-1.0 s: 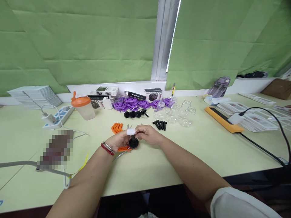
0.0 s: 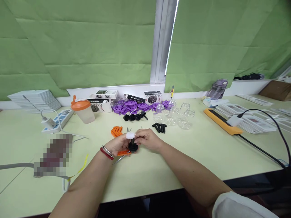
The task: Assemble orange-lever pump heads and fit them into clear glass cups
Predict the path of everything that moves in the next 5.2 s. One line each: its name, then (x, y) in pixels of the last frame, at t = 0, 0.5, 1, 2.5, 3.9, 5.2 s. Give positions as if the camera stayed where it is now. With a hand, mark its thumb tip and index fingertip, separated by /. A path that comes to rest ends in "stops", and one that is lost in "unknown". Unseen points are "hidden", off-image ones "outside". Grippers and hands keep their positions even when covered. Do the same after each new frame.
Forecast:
black pump head with orange lever: (133, 147) (134, 146) (134, 146) (134, 146) (132, 146) (130, 129)
left hand: (135, 135)/(138, 141) (135, 135)/(137, 141) (135, 135)/(137, 141) (135, 134)/(138, 140) (135, 134)/(137, 141) (129, 127)/(126, 123)
right hand: (134, 142)/(133, 142) (134, 144)/(134, 141) (133, 146)/(134, 142) (135, 146)/(137, 141) (134, 146)/(136, 139) (139, 136)/(136, 136)

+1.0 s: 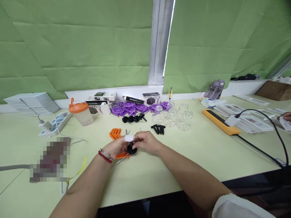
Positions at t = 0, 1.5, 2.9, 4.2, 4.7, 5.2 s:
black pump head with orange lever: (131, 149) (132, 149) (129, 149) (127, 132) (125, 132) (111, 121)
left hand: (134, 138)/(135, 144) (134, 137)/(136, 142) (133, 137)/(136, 143) (127, 130)/(125, 125) (131, 134)/(127, 126) (111, 120)/(109, 121)
right hand: (131, 148)/(133, 144) (133, 148)/(135, 143) (133, 148)/(134, 142) (137, 138)/(135, 138) (136, 136)/(133, 134) (141, 133)/(139, 128)

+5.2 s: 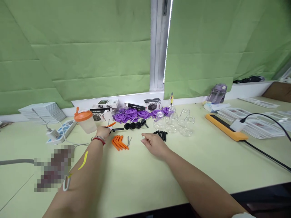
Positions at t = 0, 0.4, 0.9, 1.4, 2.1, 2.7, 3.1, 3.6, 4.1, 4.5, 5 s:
black pump head with metal rod: (127, 126) (127, 126) (127, 126) (130, 125) (108, 133) (103, 136) (107, 134) (117, 140) (120, 143) (125, 142) (128, 146)
orange lever: (123, 143) (123, 143) (123, 143) (123, 143) (123, 143) (122, 144) (132, 129) (147, 123) (142, 131) (140, 138) (138, 142)
left hand: (114, 127)/(112, 127) (115, 128)/(113, 128) (123, 126)/(123, 120) (127, 128)/(131, 124) (114, 133)/(109, 128) (103, 129)/(105, 127) (108, 129)/(109, 128) (120, 133)/(119, 133) (125, 137)/(125, 134) (133, 141)/(132, 133) (137, 146)/(137, 137)
right hand: (143, 140)/(141, 135) (144, 140)/(141, 136) (143, 140)/(141, 136) (143, 141)/(141, 138) (132, 150)/(129, 146) (129, 148)/(129, 149) (138, 135)/(140, 138) (155, 133)/(154, 135) (152, 140)/(150, 142) (150, 145)/(149, 147) (149, 149)/(146, 150)

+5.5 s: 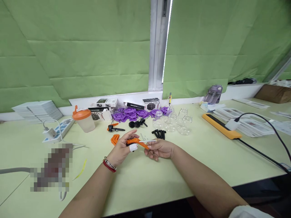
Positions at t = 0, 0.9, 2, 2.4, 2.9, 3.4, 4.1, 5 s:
black pump head with metal rod: (130, 144) (125, 140) (125, 140) (125, 140) (135, 148) (138, 151) (137, 150) (131, 142)
orange lever: (138, 142) (130, 135) (130, 136) (130, 136) (143, 145) (145, 146) (137, 145) (137, 138)
thin metal pin: hidden (142, 136) (142, 140) (144, 138) (156, 121) (138, 140) hidden hidden
left hand: (138, 145)/(137, 132) (129, 134)/(129, 131) (130, 135)/(129, 131) (130, 135)/(129, 131) (143, 145)/(143, 141) (147, 147)/(145, 146) (145, 148)/(146, 144) (133, 136)/(133, 131)
right hand: (148, 148)/(146, 150) (144, 141)/(145, 144) (146, 143)/(146, 143) (149, 142)/(148, 143) (156, 125)/(157, 124) (140, 134)/(141, 134) (139, 140)/(136, 143) (143, 137)/(145, 138)

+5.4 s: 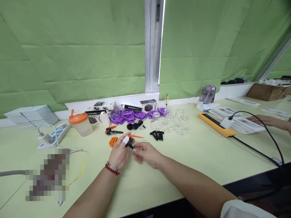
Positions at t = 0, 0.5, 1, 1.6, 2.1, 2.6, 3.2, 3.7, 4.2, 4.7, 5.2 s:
black pump head with metal rod: (130, 143) (130, 145) (132, 146) (126, 145) (125, 144) (125, 145) (126, 145) (127, 144) (126, 133) (128, 132) (131, 134)
orange lever: (135, 136) (135, 138) (134, 139) (128, 134) (128, 133) (128, 135) (130, 134) (129, 134) (130, 130) (125, 129) hidden
black nozzle tube: (153, 136) (153, 136) (153, 134) (152, 133) (138, 145) (136, 147) (137, 146) (137, 146) (136, 142) (137, 144) (141, 148)
left hand: (130, 136)/(131, 132) (130, 139)/(133, 141) (136, 141)/(134, 145) (129, 137)/(127, 141) (127, 135)/(127, 140) (127, 136)/(127, 141) (130, 136)/(129, 141) (128, 137)/(126, 137) (135, 141)/(124, 128) (139, 147)/(129, 126) (143, 156)/(130, 126)
right hand: (132, 150)/(133, 148) (136, 152)/(135, 154) (145, 138)/(145, 141) (154, 134)/(154, 135) (141, 147)/(139, 147) (140, 148)/(137, 148) (141, 147)/(138, 148) (140, 147)/(137, 148) (136, 147)/(136, 146) (137, 145)/(136, 145) (137, 147)/(138, 152)

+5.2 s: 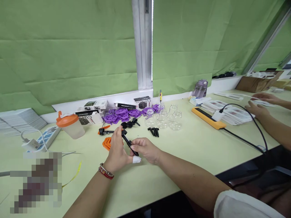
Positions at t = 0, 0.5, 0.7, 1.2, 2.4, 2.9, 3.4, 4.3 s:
black pump head with metal rod: (124, 133) (127, 135) (128, 136) (128, 140) (127, 147) (127, 153) stops
orange lever: hidden hidden hidden hidden (121, 151) (117, 160) (118, 159) (119, 158)
black nozzle tube: (132, 148) (133, 151) (133, 152) (133, 152) (128, 152) (124, 150) (125, 148) (128, 148)
left hand: (137, 155)/(122, 125) (138, 160)/(126, 127) (138, 158)/(128, 128) (137, 157)/(130, 131) (133, 153)/(130, 136) (127, 144)/(132, 141) (127, 141)/(133, 141) (130, 141)/(134, 143)
right hand: (130, 147)/(131, 152) (130, 148)/(131, 153) (130, 148)/(131, 153) (131, 147)/(131, 152) (139, 137)/(139, 138) (141, 138)/(139, 139) (141, 138)/(140, 139) (131, 146)/(129, 148)

